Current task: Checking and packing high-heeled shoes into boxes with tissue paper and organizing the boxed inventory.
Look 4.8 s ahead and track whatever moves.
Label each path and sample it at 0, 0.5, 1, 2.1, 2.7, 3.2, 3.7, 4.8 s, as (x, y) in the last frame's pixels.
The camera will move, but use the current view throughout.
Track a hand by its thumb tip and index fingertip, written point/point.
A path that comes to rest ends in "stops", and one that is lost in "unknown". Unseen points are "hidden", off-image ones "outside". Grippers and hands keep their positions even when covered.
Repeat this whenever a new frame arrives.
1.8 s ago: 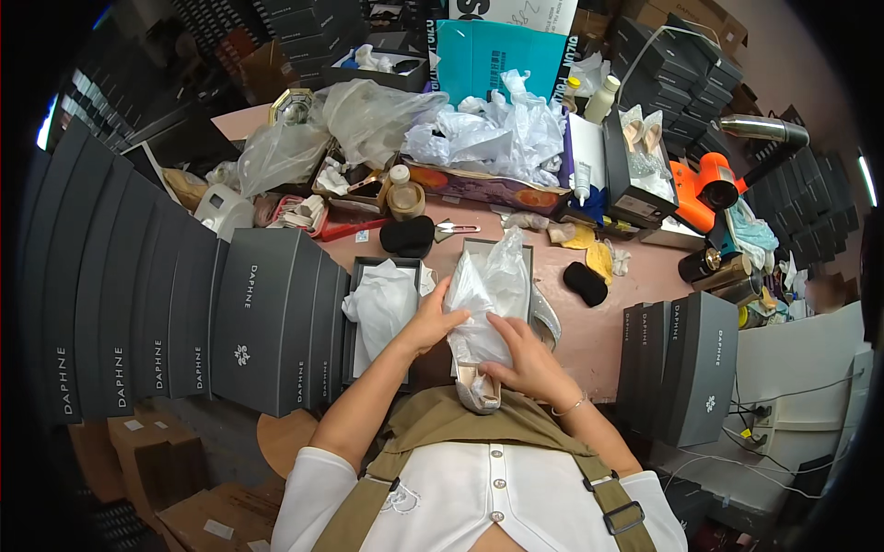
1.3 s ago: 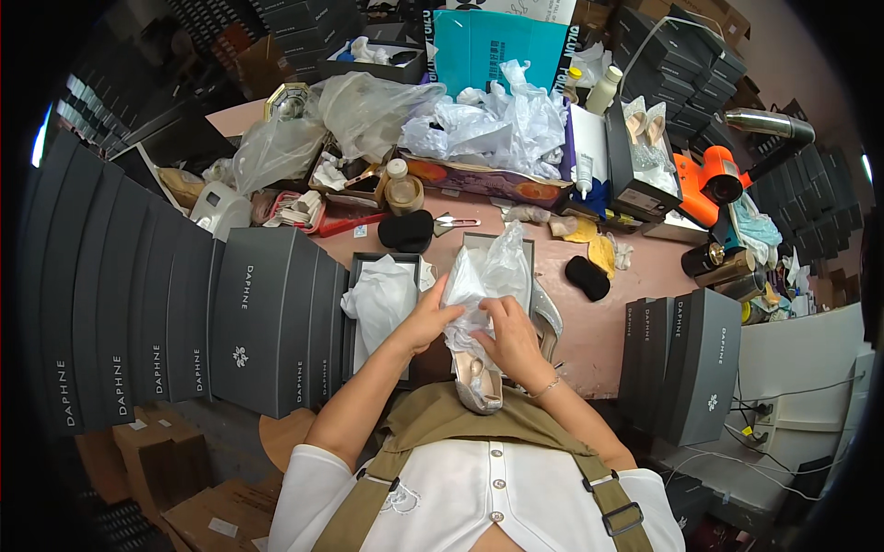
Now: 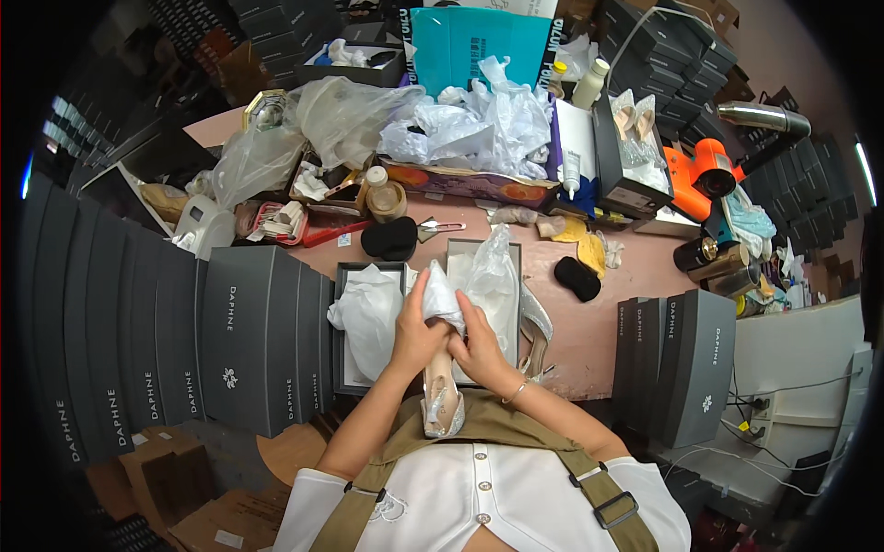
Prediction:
silver glitter high-heeled shoe: (442, 359) (380, 332) stops
translucent tissue paper sheet: (442, 298) (392, 357) stops
translucent tissue paper sheet: (493, 276) (485, 303) (466, 334) (488, 316) (485, 321) (479, 349) (453, 348) (536, 349)
left hand: (441, 318)/(425, 269) (480, 311)/(461, 277) (404, 315)/(409, 306) (403, 310)/(405, 308) (392, 310)/(395, 298) (388, 324)/(393, 321) (372, 328)/(395, 311) (442, 336)/(447, 324)
right hand: (454, 335)/(463, 292) (486, 280)/(485, 268) (552, 309)/(567, 304) (559, 350)/(553, 326) (574, 324)/(578, 318) (588, 343)/(582, 342) (482, 355)/(479, 338) (537, 350)/(535, 351)

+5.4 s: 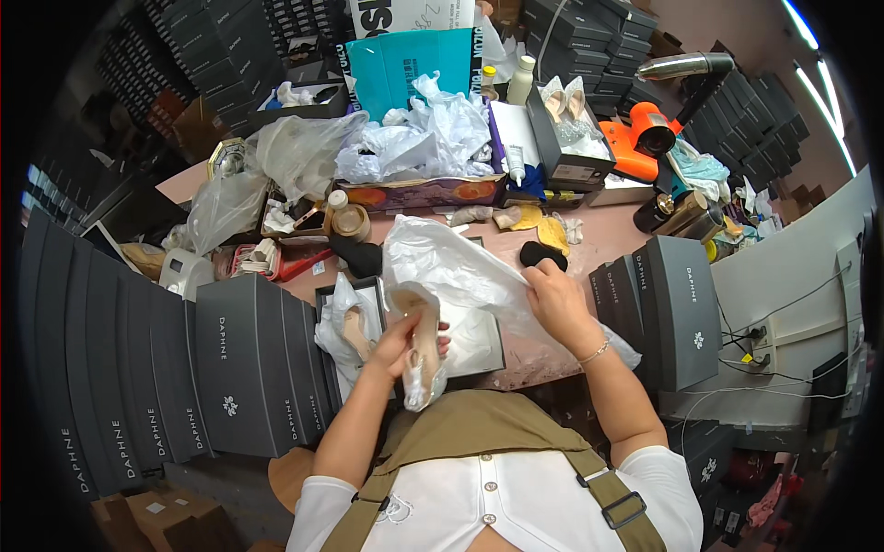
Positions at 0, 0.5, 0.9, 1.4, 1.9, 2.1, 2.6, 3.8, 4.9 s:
silver glitter high-heeled shoe: (420, 342) (475, 400) (458, 387) (461, 390) (465, 387) (456, 391) (449, 382) (433, 386) (453, 365)
translucent tissue paper sheet: (477, 279) (426, 294) (430, 308) (434, 314) (444, 317) (442, 337) (421, 340) (480, 337) (452, 298)
left hand: (415, 313)/(440, 322) (438, 330)/(456, 326) (437, 349)/(436, 324) (457, 368)/(466, 340) (469, 368)/(475, 352) (465, 373)/(465, 367) (442, 366)/(449, 354) (451, 349)/(450, 316) (439, 320)/(424, 298)
right hand: (529, 289)/(527, 281) (463, 333)/(455, 323) (483, 337)/(476, 322) (488, 342)/(470, 315) (508, 303)/(486, 286) (434, 310)/(425, 293) (498, 328)/(487, 319) (471, 378)/(472, 370) (432, 318)/(436, 314)

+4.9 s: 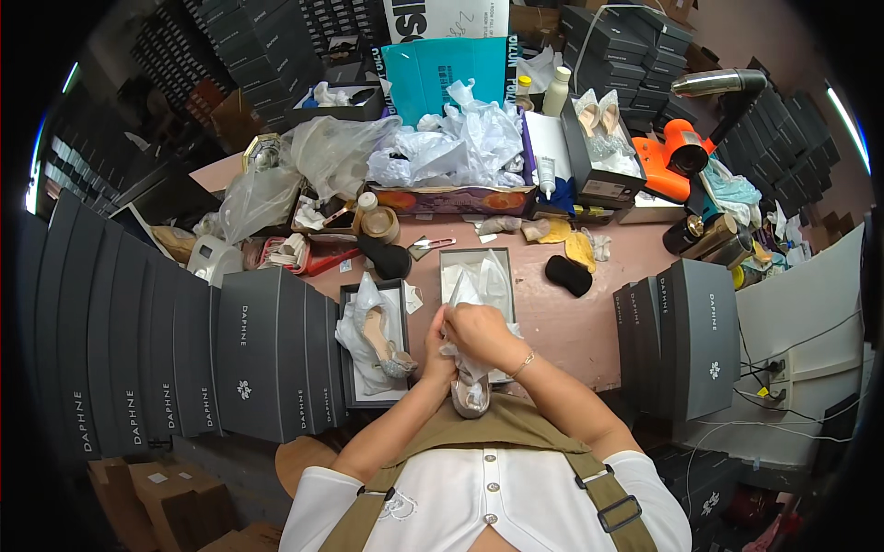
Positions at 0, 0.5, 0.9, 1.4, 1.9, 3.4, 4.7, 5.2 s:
silver glitter high-heeled shoe: (380, 339) (380, 339) (380, 339) (380, 339) (380, 339) (380, 339) (390, 299) (438, 316)
silver glitter high-heeled shoe: (468, 373) (464, 365) (461, 354) (462, 347) (463, 348) (443, 393) (558, 298) (489, 314)
translucent tissue paper sheet: (398, 364) (398, 364) (398, 364) (398, 364) (398, 364) (398, 364) (421, 345) (445, 384)
translucent tissue paper sheet: (472, 306) (460, 316) (450, 301) (446, 294) (449, 293) (467, 358) (528, 334) (494, 370)
left hand: (458, 327)/(446, 304) (455, 325)/(447, 290) (446, 319)/(436, 283) (447, 315)/(436, 287) (446, 323)/(425, 287) (462, 369)/(471, 341) (399, 333)/(402, 318) (428, 310)/(447, 304)
right hand: (451, 325)/(455, 322) (464, 369)/(459, 353) (460, 326)/(467, 289) (459, 321)/(462, 285) (481, 323)/(470, 285) (485, 323)/(485, 315) (551, 331)/(550, 331) (506, 294)/(476, 307)

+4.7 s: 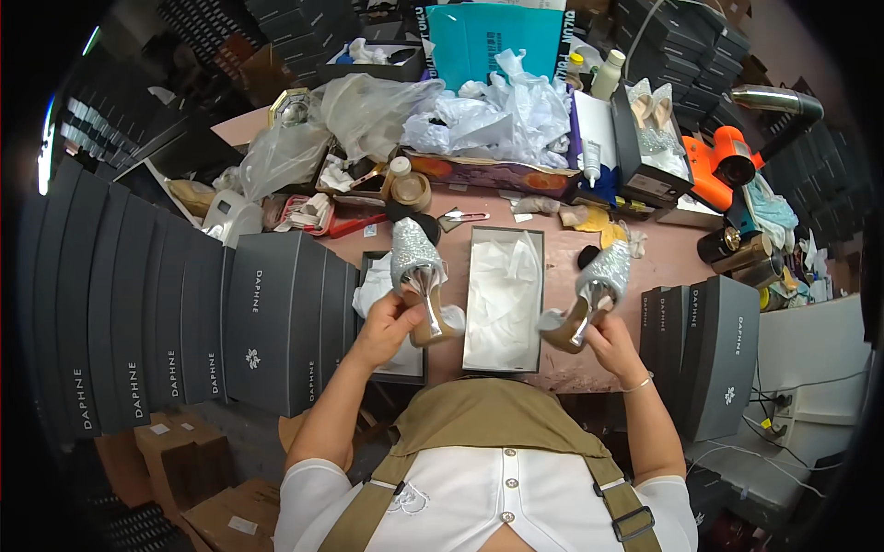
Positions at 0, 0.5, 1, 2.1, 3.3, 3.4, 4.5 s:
silver glitter high-heeled shoe: (421, 280) (468, 310) (475, 303) (510, 326) (494, 323) (492, 329) (541, 345)
silver glitter high-heeled shoe: (591, 294) (519, 303) (520, 305) (571, 326) stops
translucent tissue paper sheet: (445, 326) (466, 369) (469, 359) (484, 289) hidden hidden hidden
translucent tissue paper sheet: (555, 327) (518, 359) (520, 349) hidden hidden hidden hidden
white fabric shoe bag: (376, 293) (376, 293) (376, 293) (397, 309) (419, 302) (419, 307) (534, 317)
left hand: (424, 311)/(428, 295) (457, 291)/(478, 286) (464, 273)/(487, 275) (381, 272)/(372, 262) (425, 345)/(415, 347) (422, 347)/(412, 341) (547, 413)/(565, 401)
right hand: (579, 328)/(578, 326) (540, 284)/(506, 292) (537, 275)/(508, 284) (561, 366)/(527, 337) (528, 331)/(500, 320) (529, 334)/(500, 324) (509, 326)/(502, 291)

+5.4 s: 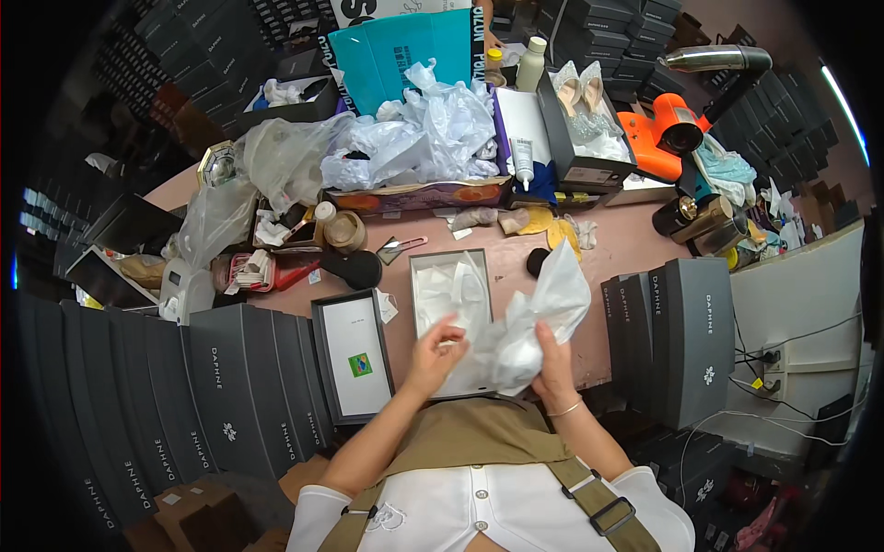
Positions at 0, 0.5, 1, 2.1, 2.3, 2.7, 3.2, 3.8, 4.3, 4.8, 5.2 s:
silver glitter high-heeled shoe: (532, 331) (497, 333) (462, 335) hidden hidden hidden hidden hidden hidden hidden hidden
silver glitter high-heeled shoe: (529, 339) (529, 339) (539, 330) (531, 346) (547, 363) (520, 360) hidden hidden hidden hidden hidden
translucent tissue paper sheet: hidden (555, 384) hidden (535, 319) (546, 332) hidden hidden hidden hidden hidden hidden
white fabric shoe bag: (536, 320) (449, 323) (459, 359) (459, 359) (459, 359) (459, 359) (459, 359) (459, 359) (459, 359) (459, 359) hidden
white fabric shoe bag: (453, 297) (406, 211) (356, 284) (422, 290) (428, 286) (445, 297) (508, 332) (540, 328) (429, 335) (532, 323) (453, 310)
left hand: (466, 339)/(445, 307) (357, 249)/(365, 233) (240, 275)/(240, 265) (443, 303)/(458, 276) (454, 310)/(464, 275) (438, 355)/(470, 328) (524, 425)/(556, 405) (533, 418)/(537, 364) (373, 340)/(372, 271) (469, 294)/(473, 272) (461, 322)/(466, 296)
right hand: (539, 328)/(531, 306) (448, 357)/(453, 338) (539, 365)/(540, 346) (506, 397)/(518, 365) (555, 405)/(552, 384) (571, 368)/(536, 354) (548, 381)/(527, 366) (510, 364)/(514, 330) (495, 319)/(473, 301) (557, 312)/(541, 308) (470, 285)/(486, 260)

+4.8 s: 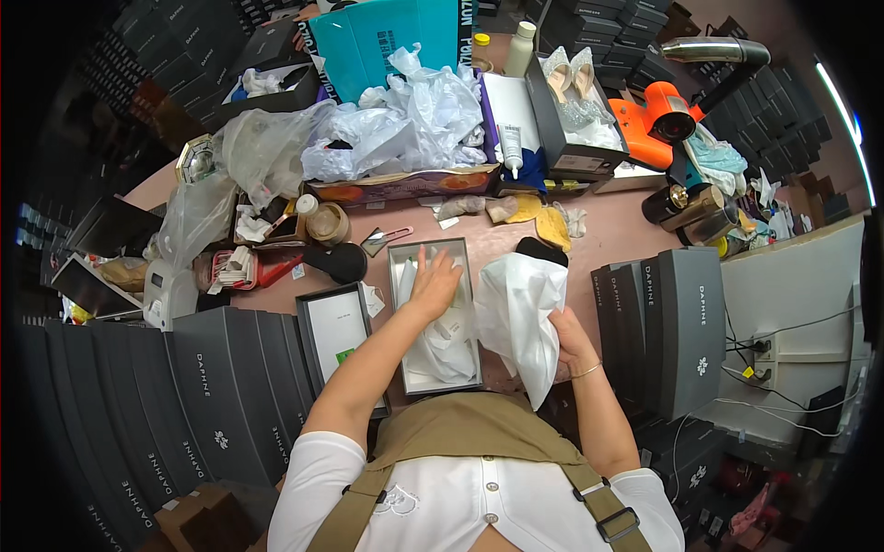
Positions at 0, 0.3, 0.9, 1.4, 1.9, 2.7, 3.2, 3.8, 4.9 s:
white fabric shoe bag: (522, 315) (441, 303) (428, 303) (420, 311) (420, 318) hidden hidden hidden hidden
grey shoebox base: (435, 317) (435, 317) (435, 317) (422, 319) (420, 321) (408, 340) (467, 335) (705, 323) (669, 374)
grey DAPHNE shoebox lid: (338, 348) (338, 348) (338, 348) (338, 348) (354, 370) (412, 327) (458, 300) (718, 249) (638, 294)
left hand: (455, 285)/(459, 263) (449, 316)/(452, 288) (418, 361)/(427, 343) (404, 371)/(405, 351) (371, 425)/(364, 417) (395, 366)/(396, 361) (387, 342)/(402, 313) (624, 385)/(652, 348) (610, 470)/(627, 397)
right hand: (547, 303)/(531, 299) (457, 278)/(472, 250) (438, 291)/(442, 254) (429, 287)/(429, 281) (466, 367)/(461, 329) (446, 350)/(458, 343) (506, 421)/(518, 369) (712, 414)/(708, 405) (704, 333)/(690, 340)

